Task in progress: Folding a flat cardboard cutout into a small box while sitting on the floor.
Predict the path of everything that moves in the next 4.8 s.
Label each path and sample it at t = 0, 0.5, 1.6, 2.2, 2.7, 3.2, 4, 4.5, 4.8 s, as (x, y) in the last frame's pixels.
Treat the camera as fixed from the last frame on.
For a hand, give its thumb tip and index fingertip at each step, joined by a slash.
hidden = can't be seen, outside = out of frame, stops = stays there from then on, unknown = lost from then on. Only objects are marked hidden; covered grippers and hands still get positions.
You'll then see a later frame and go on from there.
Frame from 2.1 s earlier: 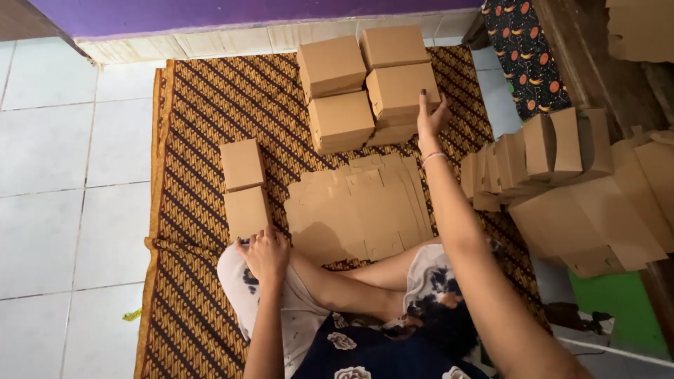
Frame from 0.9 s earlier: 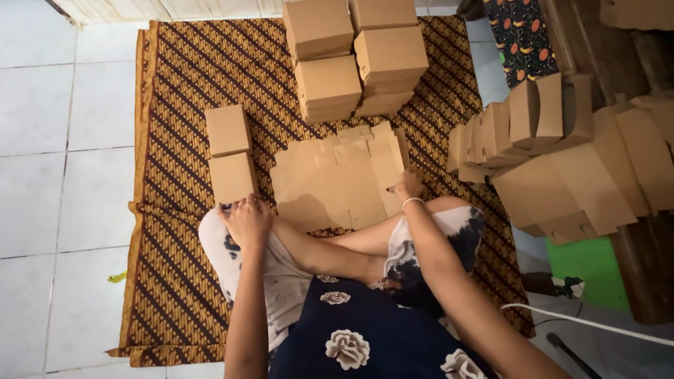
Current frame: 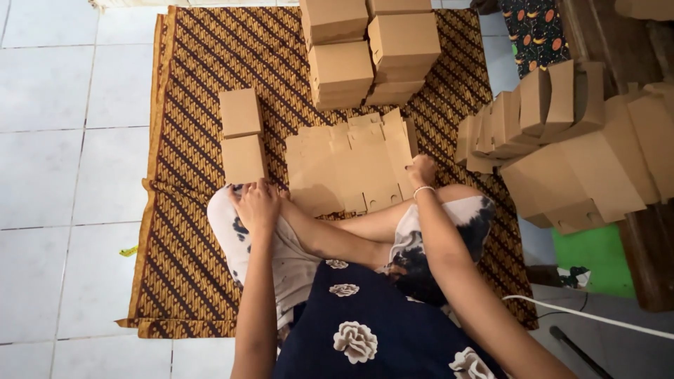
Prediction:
brown cardboard box cutout: (351, 166) (352, 168) (352, 165) (355, 169) (353, 165) (359, 172) (387, 144) (355, 163) (343, 181)
left hand: (268, 187)/(267, 188) (270, 187)/(267, 188) (269, 187)/(266, 186) (270, 187)/(267, 185) (270, 186)/(268, 185) (271, 186)/(269, 187) (259, 175)/(261, 161) (376, 184)/(343, 136) (333, 178)/(326, 144)
right hand: (409, 168)/(412, 164) (411, 166)/(412, 162) (401, 164)/(406, 160) (420, 160)/(422, 153) (404, 159)/(414, 158) (408, 155)/(425, 151) (448, 146)/(449, 140) (354, 203)/(343, 181) (355, 207)/(336, 185)

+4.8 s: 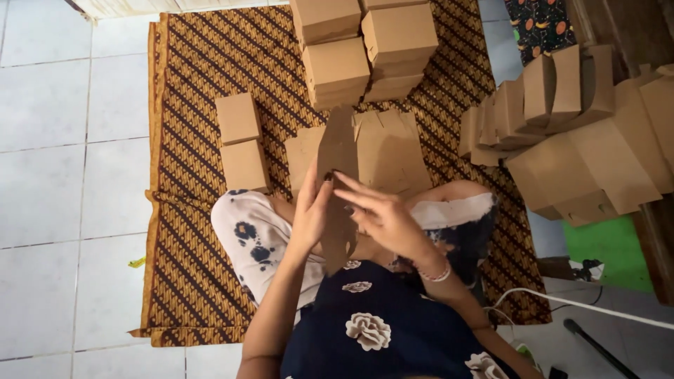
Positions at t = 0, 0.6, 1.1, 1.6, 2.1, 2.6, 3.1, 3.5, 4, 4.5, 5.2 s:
brown cardboard box cutout: (339, 184) (352, 197) (360, 152) (361, 167) (348, 144) (330, 137) (332, 142) (332, 142) (328, 140) (333, 136) (333, 138)
left hand: (329, 182)/(320, 148) (336, 215)/(352, 189) (320, 160)/(308, 169) (329, 156)/(328, 180) (340, 170)/(330, 147) (363, 175)/(361, 155) (371, 175)/(373, 158) (368, 175)/(372, 157) (365, 169)/(369, 151) (362, 171)/(362, 148) (379, 170)/(382, 143)
right hand: (352, 210)/(332, 189) (401, 151)/(396, 136) (423, 138)/(420, 139) (390, 163)/(384, 163) (410, 146)/(410, 150) (393, 150)/(399, 150) (389, 153)/(395, 154) (390, 153)/(396, 154) (379, 153)/(385, 152) (386, 152)/(390, 153) (400, 144)/(397, 145)

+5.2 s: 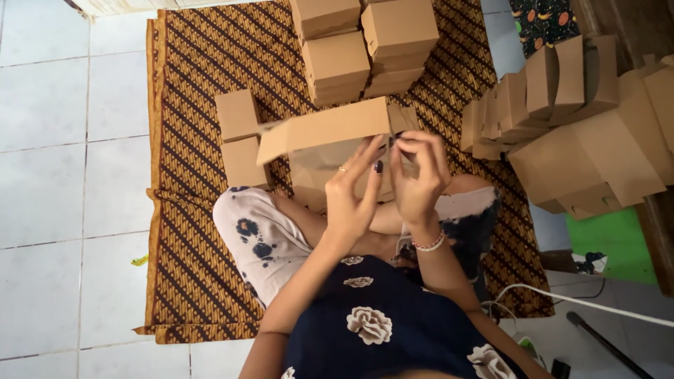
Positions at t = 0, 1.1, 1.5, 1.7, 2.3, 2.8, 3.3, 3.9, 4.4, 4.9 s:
brown cardboard box cutout: (332, 133) (352, 142) (342, 139) (346, 139) (335, 163) (335, 163) (332, 156) (330, 155) (330, 156) (332, 150)
left hand: (378, 165)/(381, 137) (379, 196)/(368, 178) (375, 197)/(361, 177) (375, 196)/(365, 189) (379, 178)/(381, 170) (378, 158)/(378, 158) (369, 155)/(376, 153) (368, 156)/(370, 145) (367, 158)/(370, 149) (367, 165)/(368, 153)
right hand: (399, 138)/(396, 139) (444, 133)/(447, 113) (366, 212)/(374, 178) (368, 188)/(370, 185) (384, 138)/(384, 141) (387, 138)/(384, 141) (385, 148)/(384, 152) (384, 147)/(380, 150) (386, 150)/(381, 150) (391, 143)/(387, 146)

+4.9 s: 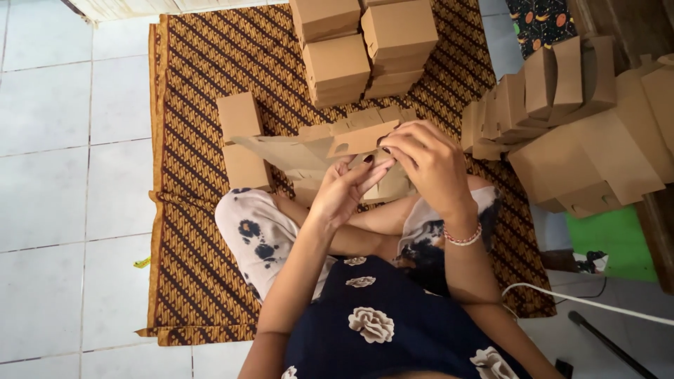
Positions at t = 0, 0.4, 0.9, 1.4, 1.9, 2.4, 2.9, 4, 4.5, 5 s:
brown cardboard box cutout: (332, 149) (334, 150) (337, 149) (342, 145) (338, 150) (341, 155) (378, 158) (356, 140) (348, 156) (350, 157)
left hand: (367, 164)/(368, 152) (367, 158)/(373, 153) (365, 152)/(376, 158) (374, 157)/(378, 162) (374, 165)/(380, 170) (378, 163)/(387, 170) (320, 141)/(354, 159) (366, 153)/(356, 135) (375, 167)/(369, 151) (376, 165)/(357, 152)
right hand: (391, 142)/(387, 145) (391, 143)/(388, 145) (395, 158)/(397, 158) (383, 165)/(381, 148) (374, 163)/(357, 156) (373, 158)/(364, 158) (395, 141)/(393, 140) (392, 133)/(393, 133) (390, 136)/(390, 137) (388, 135)/(389, 137)

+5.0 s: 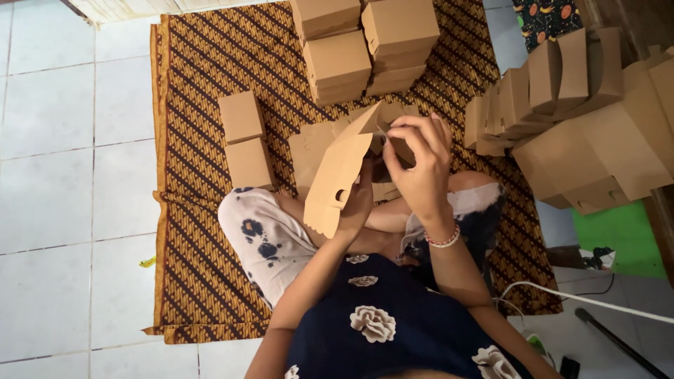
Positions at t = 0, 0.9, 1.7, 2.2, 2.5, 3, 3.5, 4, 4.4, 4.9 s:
brown cardboard box cutout: (350, 158) (345, 154) (343, 155) (344, 155) (353, 132) (345, 126) (346, 134) (335, 144) (358, 128) (357, 130)
left hand: (377, 166)/(357, 153) (364, 158)/(357, 150) (359, 164)/(363, 144) (340, 165)/(354, 148) (341, 138)/(339, 133) (291, 143)/(298, 136) (288, 147)/(298, 145) (300, 162)/(311, 152) (353, 168)/(353, 154) (331, 149)/(343, 158)
right hand: (387, 136)/(387, 138) (381, 141)/(383, 143) (373, 144)/(378, 143) (371, 143)/(376, 145) (367, 152)/(362, 147) (444, 116)/(436, 106) (412, 122)/(425, 91) (414, 117)/(413, 121) (420, 117)/(423, 116) (423, 118)/(413, 102)

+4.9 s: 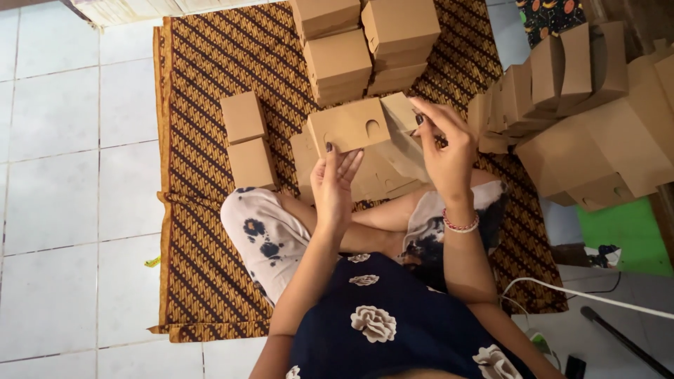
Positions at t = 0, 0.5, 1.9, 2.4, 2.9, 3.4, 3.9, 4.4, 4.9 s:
left hand: (331, 148)/(343, 157) (327, 145)/(340, 153) (327, 142)/(343, 140) (339, 141)/(348, 152) (370, 152)/(357, 136) (381, 152)/(382, 149) (374, 152)/(374, 144) stops
right hand: (422, 115)/(412, 100) (412, 120)/(408, 95) (380, 146)/(380, 140) (388, 131)/(388, 126) (380, 128)/(384, 132) (383, 126)/(386, 130) (387, 133)/(389, 136) stops

